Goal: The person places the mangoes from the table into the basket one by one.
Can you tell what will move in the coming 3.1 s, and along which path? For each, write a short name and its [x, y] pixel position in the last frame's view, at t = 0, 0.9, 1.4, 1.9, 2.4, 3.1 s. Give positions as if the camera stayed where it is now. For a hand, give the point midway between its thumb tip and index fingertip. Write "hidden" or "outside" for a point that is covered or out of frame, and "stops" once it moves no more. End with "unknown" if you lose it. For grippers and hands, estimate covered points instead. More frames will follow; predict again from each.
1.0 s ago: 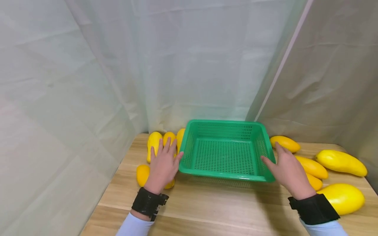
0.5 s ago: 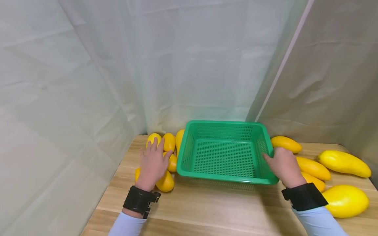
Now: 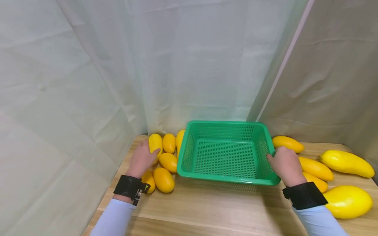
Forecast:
large yellow mango: [155, 147] [155, 149] [155, 148] [149, 141] [166, 128] [200, 138]
left hand: [146, 144] [150, 145] [150, 147] [143, 137] [160, 126] [193, 139]

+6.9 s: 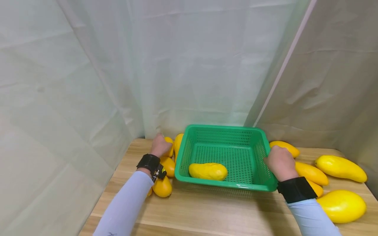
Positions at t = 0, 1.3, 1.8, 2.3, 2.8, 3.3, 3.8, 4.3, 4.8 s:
small orange mango: [168, 146] [166, 145] [163, 140] [170, 131] [189, 129] [204, 143] [207, 153] [206, 156] [204, 158]
left hand: [159, 141] [159, 149] [155, 141] [163, 133] [182, 131] [198, 143] [201, 151] [201, 154] [197, 157]

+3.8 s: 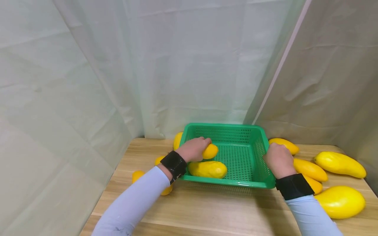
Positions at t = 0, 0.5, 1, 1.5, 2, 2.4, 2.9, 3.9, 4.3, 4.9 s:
left hand: [200, 149] [200, 153] [197, 156] [198, 155] [196, 144] [182, 125] [168, 126] [173, 137] [174, 137] [171, 142]

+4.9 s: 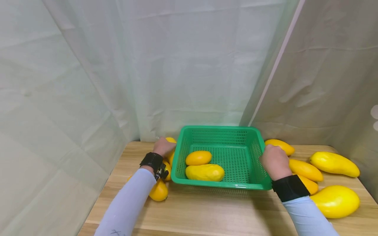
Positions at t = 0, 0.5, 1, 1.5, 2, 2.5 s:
large yellow mango: [171, 149] [172, 149] [169, 146] [164, 137] [171, 120] [198, 117]
left hand: [167, 145] [167, 146] [161, 137] [154, 127] [164, 115] [191, 115]

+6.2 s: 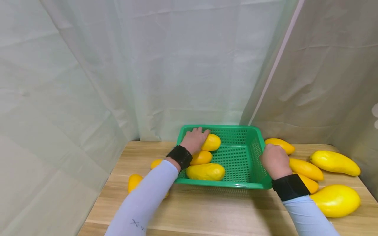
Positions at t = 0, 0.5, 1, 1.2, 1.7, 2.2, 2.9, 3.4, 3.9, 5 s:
small orange mango: [157, 165] [157, 165] [157, 165] [157, 165] [157, 165] [164, 169] [163, 167] [161, 165] [155, 153] [210, 141]
left hand: [200, 138] [184, 131] [162, 140] [161, 149] [163, 168] [164, 171] [162, 170] [159, 167] [152, 152] [207, 141]

